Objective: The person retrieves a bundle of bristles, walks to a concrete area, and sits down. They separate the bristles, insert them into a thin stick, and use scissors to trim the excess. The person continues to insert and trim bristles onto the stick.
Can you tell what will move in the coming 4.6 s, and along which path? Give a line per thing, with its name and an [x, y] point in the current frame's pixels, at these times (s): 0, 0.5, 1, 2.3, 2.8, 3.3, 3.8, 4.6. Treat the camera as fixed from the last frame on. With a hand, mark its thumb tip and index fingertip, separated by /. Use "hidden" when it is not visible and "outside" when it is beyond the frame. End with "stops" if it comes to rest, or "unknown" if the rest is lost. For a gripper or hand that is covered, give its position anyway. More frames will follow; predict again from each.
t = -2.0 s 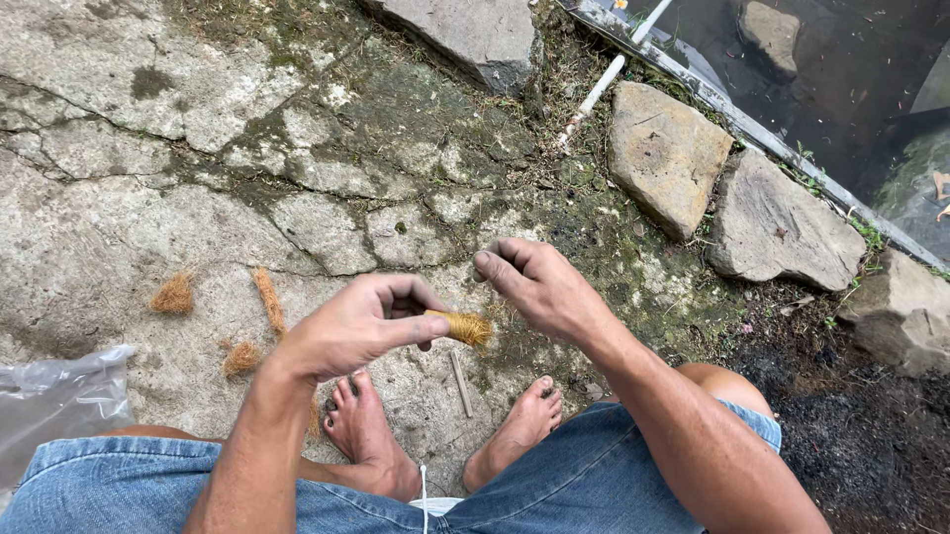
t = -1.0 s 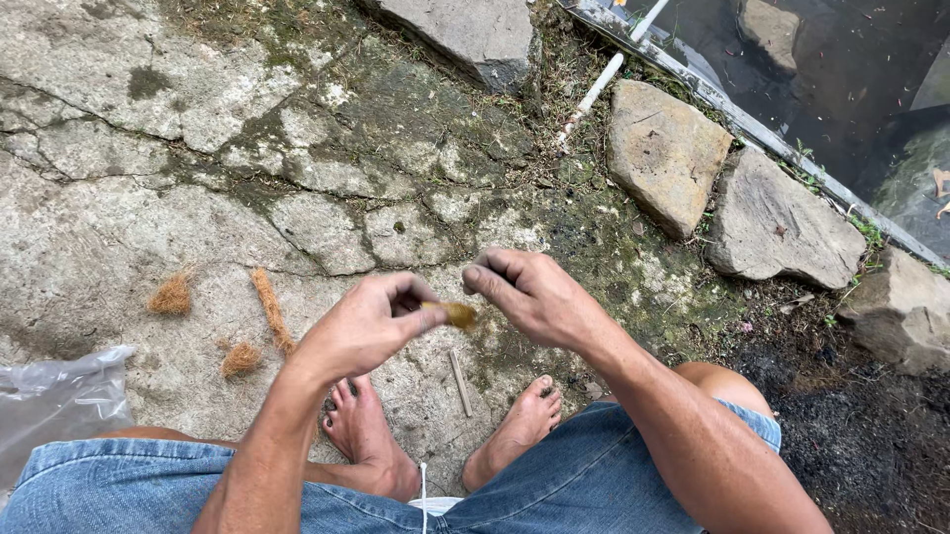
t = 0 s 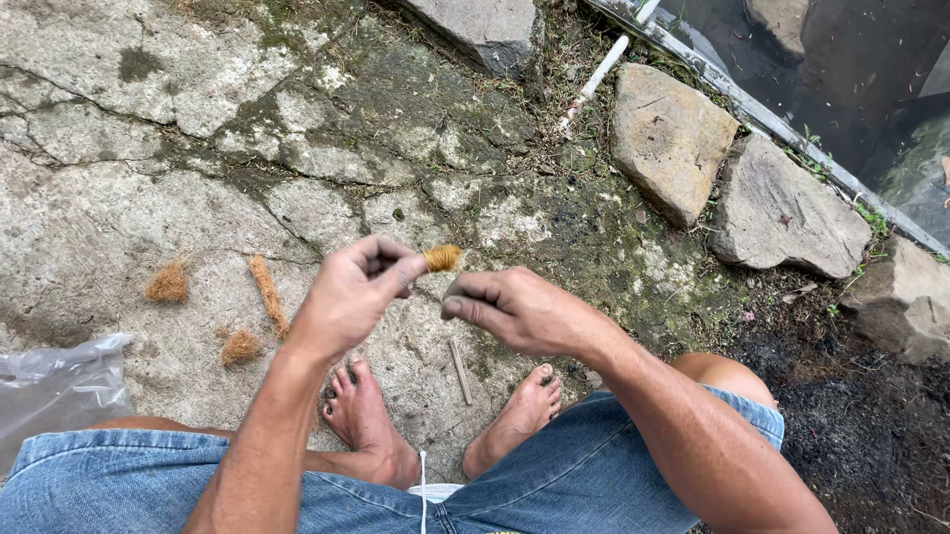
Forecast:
spool of yellow thread: [433, 260] [433, 258] [448, 296] [424, 257] [425, 277] [451, 332] [454, 340] [426, 276]
left hand: [421, 265]/[419, 264] [416, 268]/[420, 270] [421, 299]/[428, 297] [399, 261]/[411, 264] [402, 281]/[410, 285] [423, 318]/[427, 322] [430, 329]/[428, 328] [405, 274]/[414, 281]
right hand: [454, 304]/[454, 306] [451, 303]/[447, 304] [459, 277]/[456, 279] [445, 314]/[446, 316] [443, 309]/[450, 310] [449, 300]/[451, 303] [455, 284]/[465, 294] [448, 304]/[455, 311]

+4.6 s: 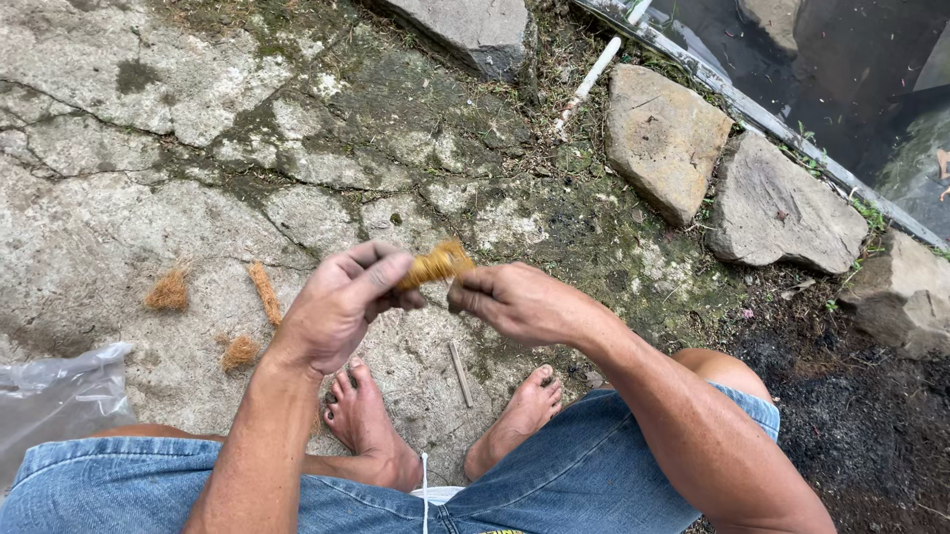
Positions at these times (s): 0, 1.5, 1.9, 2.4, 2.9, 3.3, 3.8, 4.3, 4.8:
spool of yellow thread: [432, 267] [411, 248] [418, 250] [413, 254] [388, 240] [397, 306] [366, 339] [364, 352] [361, 365]
left hand: [412, 265]/[420, 273] [373, 244]/[385, 246] [382, 249]/[395, 246] [406, 265]/[401, 258] [378, 253]/[376, 240] [386, 324]/[402, 303] [354, 347]/[355, 341] [373, 337]/[367, 330] [432, 372]/[425, 352]
right hand: [454, 296]/[460, 303] [484, 255]/[491, 181] [424, 301]/[425, 260] [449, 264]/[440, 262] [446, 295]/[463, 307] [451, 278]/[460, 285] [445, 291]/[465, 299] [451, 318]/[469, 320] [471, 315]/[486, 311]

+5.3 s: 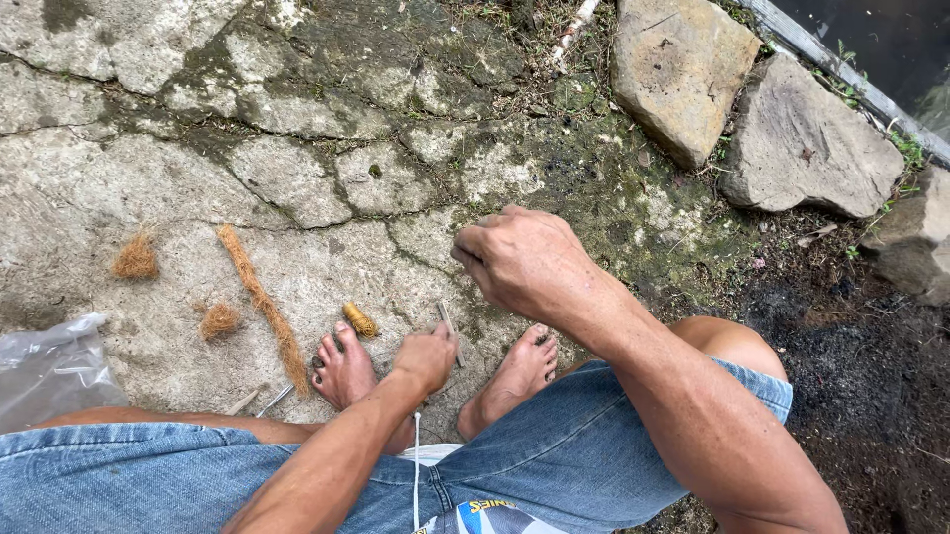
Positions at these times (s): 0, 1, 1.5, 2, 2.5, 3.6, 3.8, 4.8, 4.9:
short thin wooden stick: [450, 334] [460, 433] [293, 134] [354, 122] [347, 152] [366, 199] [366, 203] [275, 157] [290, 168]
left hand: [440, 350]/[444, 335] [425, 445]/[428, 418] [283, 183]/[292, 152] [323, 165]/[350, 137] [279, 153]/[350, 152] [362, 235]/[385, 218] [353, 236]/[378, 223] [249, 206]/[272, 167] [262, 209]/[289, 177]
right hand: [459, 255]/[476, 258] [439, 235]/[420, 256] [418, 221]/[372, 192] [400, 215]/[366, 176] [428, 213]/[414, 193] [410, 224]/[402, 197] [402, 229]/[394, 201] [389, 250]/[373, 218] [386, 264]/[365, 234]

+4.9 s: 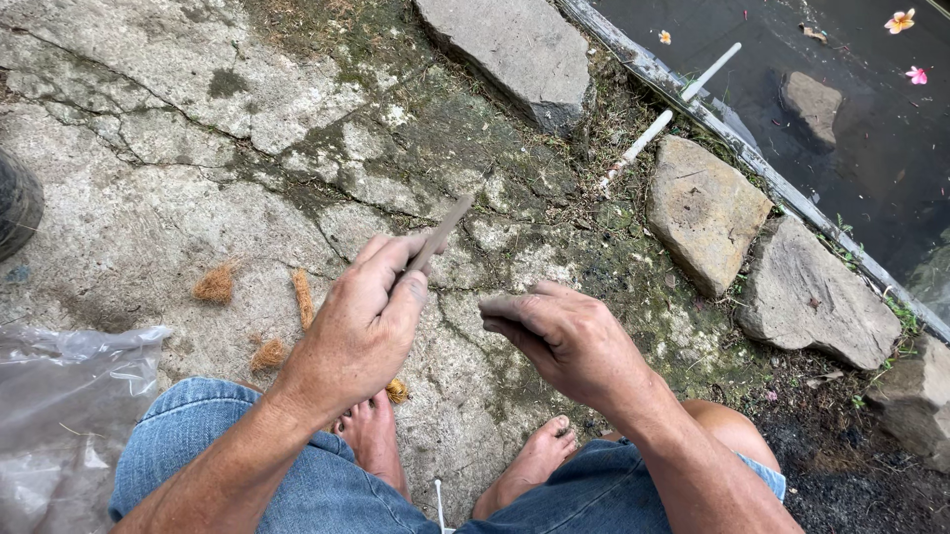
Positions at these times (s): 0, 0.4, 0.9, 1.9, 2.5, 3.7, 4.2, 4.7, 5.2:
short thin wooden stick: [430, 245] [478, 285] [479, 298] [475, 341] [460, 331] [472, 370] [468, 337] [461, 282] [443, 264]
left hand: [420, 273]/[433, 252] [457, 313]/[486, 308] [479, 338]/[497, 317] [464, 346]/[462, 342] [446, 339]/[440, 335] [447, 372]/[446, 369] [439, 350]/[437, 344] [442, 307]/[436, 306] [425, 284]/[421, 287]
right hand: [493, 331]/[483, 305] [499, 334]/[487, 319] [507, 325]/[495, 307] [514, 312]/[513, 295] [482, 350]/[473, 330] [476, 341]/[466, 332] [468, 340]/[460, 332] [462, 342]/[451, 323] [453, 315]/[446, 295]

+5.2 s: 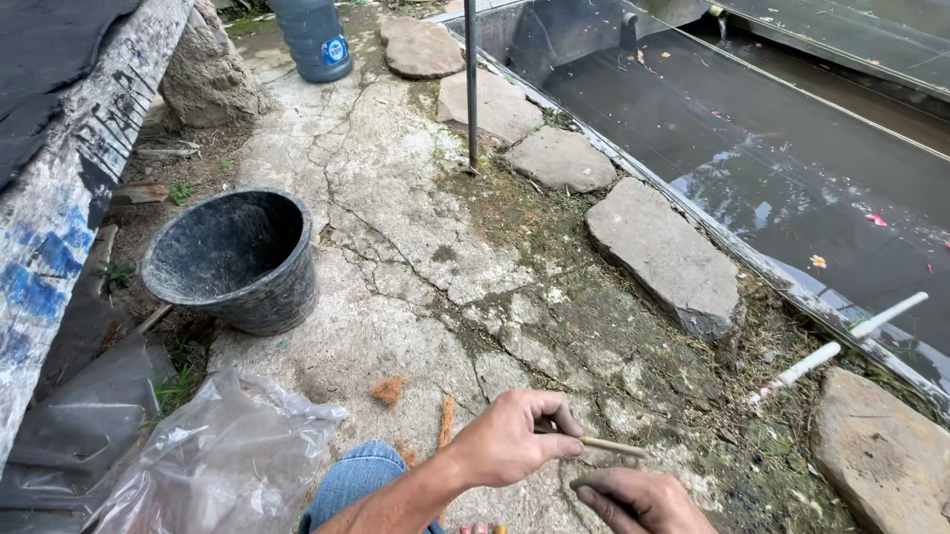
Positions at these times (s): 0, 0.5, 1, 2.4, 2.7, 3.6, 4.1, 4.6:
short thin wooden stick: [591, 441] [571, 457] [589, 489] [569, 466] [575, 431] [579, 450] [564, 447] [568, 475]
left hand: [573, 454]/[568, 455] [564, 467]/[558, 468] [574, 484]/[569, 478] [569, 470]/[563, 468] [567, 439]/[559, 438] [569, 455]/[568, 457] [556, 458]/[554, 461] [558, 478]/[554, 475]
right hand: [586, 496]/[582, 475] [576, 488]/[571, 474] [591, 474]/[587, 489] [595, 482]/[586, 467] [577, 498]/[573, 489] [575, 504]/[566, 502] [569, 515]/[561, 508] [580, 506]/[572, 500]

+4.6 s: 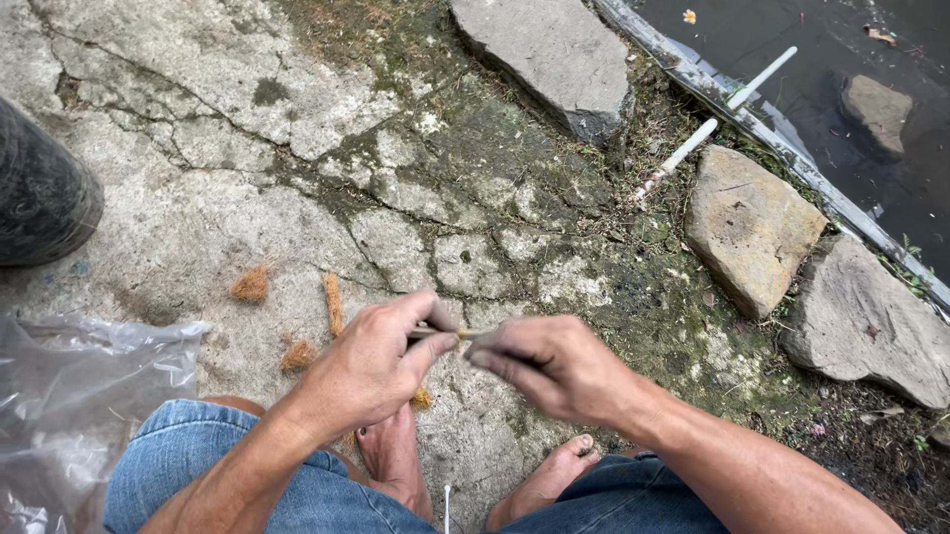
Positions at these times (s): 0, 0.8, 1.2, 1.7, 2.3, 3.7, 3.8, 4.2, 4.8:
short thin wooden stick: [463, 335] [472, 348] [452, 318] [460, 342] [513, 323] [468, 295] [464, 306] [462, 296] [472, 330]
left hand: [453, 343]/[448, 339] [456, 360]/[457, 353] [450, 330]/[454, 329] [462, 351]/[458, 342] [504, 321]/[509, 314] [451, 309]/[453, 307] [451, 321]/[450, 319] [452, 309]/[451, 307] [447, 336]/[452, 336]
right hand: [480, 366]/[472, 358] [487, 345]/[479, 338] [467, 374]/[459, 366] [499, 348]/[489, 340] [554, 270]/[552, 261] [494, 344]/[481, 335] [496, 347]/[484, 339] [507, 326]/[500, 313] [496, 319]/[486, 311]

